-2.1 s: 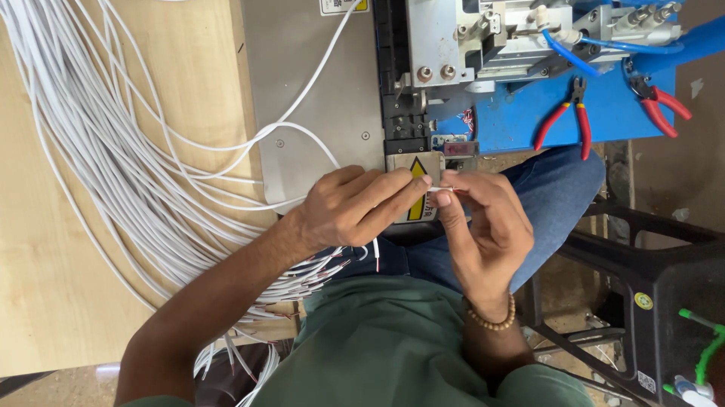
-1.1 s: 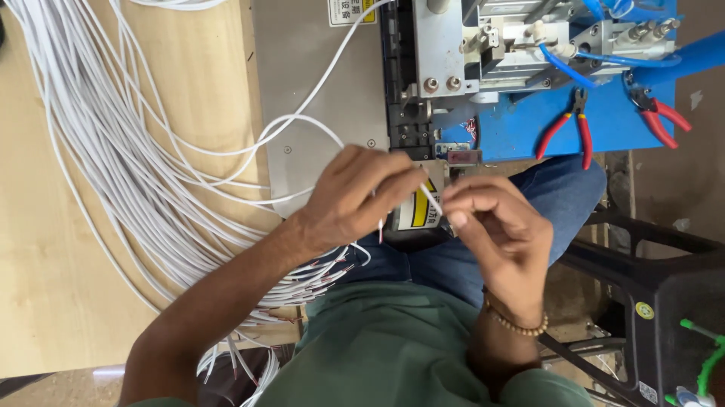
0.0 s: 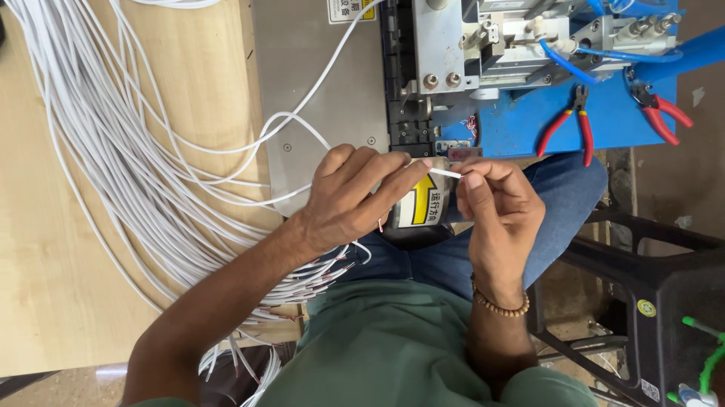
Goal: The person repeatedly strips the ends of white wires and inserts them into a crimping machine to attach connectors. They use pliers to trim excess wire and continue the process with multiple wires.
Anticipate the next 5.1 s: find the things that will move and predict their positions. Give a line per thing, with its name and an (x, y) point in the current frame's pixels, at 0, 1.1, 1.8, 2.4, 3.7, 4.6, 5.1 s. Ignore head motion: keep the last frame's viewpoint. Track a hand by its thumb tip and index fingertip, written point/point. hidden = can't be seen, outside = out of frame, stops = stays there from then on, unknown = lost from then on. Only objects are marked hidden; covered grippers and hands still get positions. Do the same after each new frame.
white cable: (283, 198) (283, 194) (287, 190) (289, 194) (287, 183) (293, 173) (293, 173)
white cable: (287, 113) (276, 86) (279, 89) (280, 87) (275, 82) (286, 98) (285, 101)
left hand: (402, 178)/(427, 157) (388, 156)/(410, 130) (390, 150)/(407, 125) (391, 156)/(406, 124) (388, 137)/(380, 105) (402, 179)/(425, 164) (407, 182)/(424, 167)
right hand: (472, 176)/(468, 170) (449, 129)/(445, 128) (445, 128)/(445, 127) (451, 125)/(442, 129) (382, 195)/(398, 170) (436, 184)/(462, 173) (436, 184)/(464, 169)

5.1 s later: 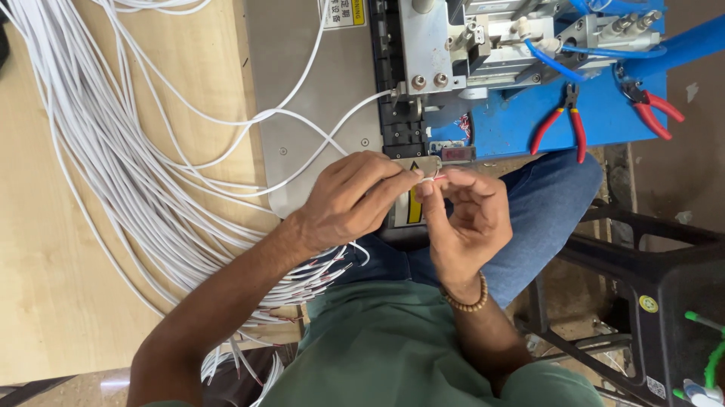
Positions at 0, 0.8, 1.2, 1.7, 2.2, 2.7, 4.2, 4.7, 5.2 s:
white cable: (279, 111) (278, 107) (282, 101) (277, 85) (267, 88) (265, 88) (261, 74) (273, 38) (273, 38)
white cable: hidden hidden hidden hidden hidden hidden hidden (313, 248) (240, 173)
white cable: hidden hidden hidden hidden hidden hidden hidden (309, 254) (240, 176)
left hand: (399, 185)/(414, 170) (394, 183)/(411, 166) (381, 166)/(406, 138) (385, 173)/(411, 148) (376, 161)/(402, 133) (381, 164)/(398, 132) (372, 141)/(378, 123) (368, 130)/(358, 91) (353, 144)/(351, 123)
right hand: (428, 187)/(455, 171) (433, 192)/(430, 177) (449, 155)/(446, 149) (454, 142)/(454, 140) (439, 134)/(437, 130) (441, 131)/(438, 138) (333, 265)/(335, 230) (322, 259)/(322, 244) (399, 225)/(391, 200)

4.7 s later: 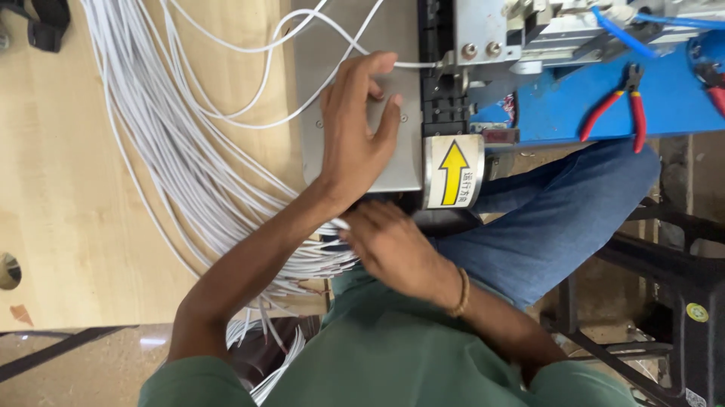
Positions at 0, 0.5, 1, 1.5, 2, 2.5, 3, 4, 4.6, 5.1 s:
white cable: (338, 224) (267, 142) (301, 138) (309, 158) (309, 147) (307, 147) (306, 144) (311, 150) stops
white cable: (333, 230) (267, 146) (301, 143) (309, 159) (311, 157) (309, 155) (308, 153) (311, 160) (311, 166) (311, 167)
left hand: (399, 102)/(391, 58) (383, 115)/(382, 92) (449, 168)/(445, 132) (422, 149)/(421, 137) (428, 162)/(444, 143) (416, 172)/(445, 155) (420, 170)/(448, 152) (442, 175)/(455, 160) stops
right hand: (346, 236)/(347, 221) (428, 204)/(421, 177) (453, 172)/(471, 158) (471, 163)/(513, 143) (468, 168)/(496, 152) (469, 176)/(500, 170) (465, 176)/(481, 154) (481, 167)/(512, 149) (469, 163)/(485, 153) (473, 170)/(495, 158)

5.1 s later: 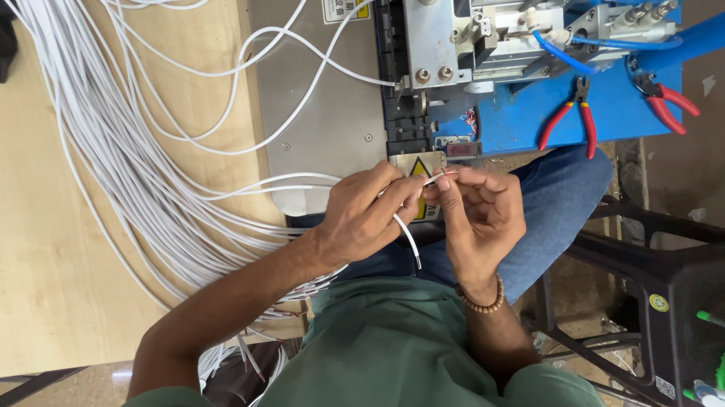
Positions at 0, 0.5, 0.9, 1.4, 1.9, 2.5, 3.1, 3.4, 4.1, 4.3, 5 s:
white cable: (289, 175) (289, 173) (289, 156) (292, 128) (293, 129) (298, 128) (296, 129) (295, 134) (290, 138) (297, 131) (306, 112)
white cable: (289, 188) (289, 189) (289, 168) (293, 133) (294, 135) (299, 134) (297, 134) (296, 142) (290, 152) (293, 137) (287, 168)
left hand: (414, 193)/(421, 178) (413, 193)/(418, 174) (398, 186)/(422, 169) (391, 149)/(418, 129) (390, 150)/(409, 127) (392, 146)/(402, 126) (394, 148)/(405, 128) (391, 150)/(405, 125) (381, 149)/(394, 123) (375, 143)/(390, 118) (409, 178)/(431, 162)
right hand: (445, 184)/(464, 173) (448, 194)/(466, 171) (454, 190)/(446, 179) (449, 126)/(447, 121) (447, 126)/(442, 128) (444, 123)/(439, 128) (448, 128)/(441, 130) (446, 125)/(445, 124) (454, 135)/(454, 132) (408, 203)/(417, 164) (445, 183)/(480, 161)

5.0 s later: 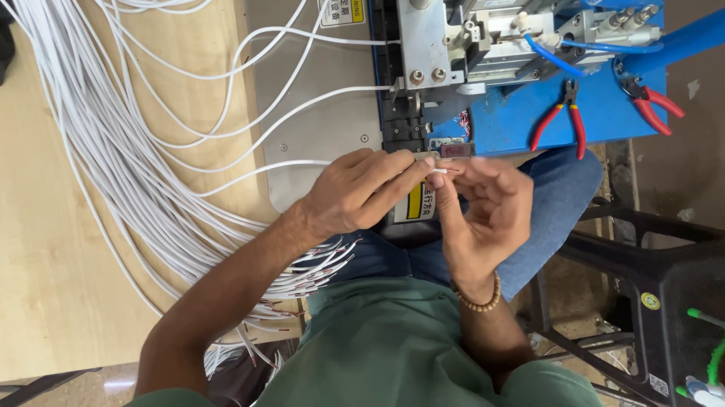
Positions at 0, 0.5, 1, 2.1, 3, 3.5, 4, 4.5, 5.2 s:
white cable: (283, 164) (282, 163) (282, 173) (280, 169) (283, 150) (283, 168) (273, 139) (312, 110) (312, 110)
white cable: hidden hidden hidden hidden hidden hidden (308, 238) (269, 201) (288, 164)
white cable: hidden hidden hidden hidden hidden hidden (307, 243) (266, 208) (288, 177)
left hand: (405, 173)/(426, 157) (407, 177)/(426, 159) (410, 178)/(425, 152) (383, 158)/(401, 127) (385, 155)/(400, 124) (385, 153)/(398, 124) (357, 113)/(361, 90) (397, 178)/(410, 155) (394, 147)/(400, 131)
right hand: (440, 178)/(475, 156) (438, 175)/(442, 154) (441, 171)/(451, 173) (443, 125)/(439, 122) (438, 129)/(438, 127) (444, 124)/(438, 131) (324, 240)/(322, 227) (357, 249)/(358, 230) (405, 187)/(407, 175)

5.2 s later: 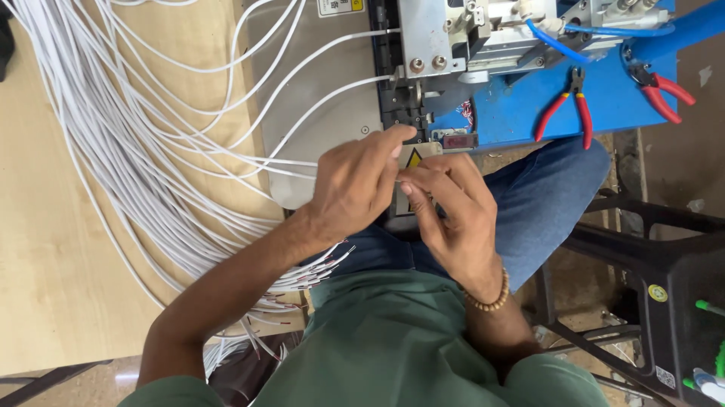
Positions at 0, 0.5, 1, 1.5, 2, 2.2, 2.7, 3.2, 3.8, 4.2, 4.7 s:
white cable: (289, 162) (293, 165) (295, 165) (295, 166) (296, 166) (296, 166) (296, 166) (292, 161) (292, 153) (292, 150) (290, 145)
left hand: (395, 143)/(402, 128) (416, 176)/(415, 157) (414, 178)/(412, 167) (415, 181)/(419, 166) (416, 179)/(418, 164) (415, 179)/(416, 164) (414, 180)/(416, 169) (410, 175)/(420, 156) (404, 165)/(414, 144) (391, 157)/(415, 128) (385, 150)/(404, 120)
right hand: (406, 184)/(408, 172) (436, 179)/(467, 156) (432, 182)/(456, 168) (438, 176)/(465, 166) (435, 175)/(458, 171) (435, 178)/(458, 176) (437, 175)/(449, 155) (452, 178)/(450, 165) (445, 172)/(441, 162) (449, 128)/(449, 131) (439, 120)/(439, 115)

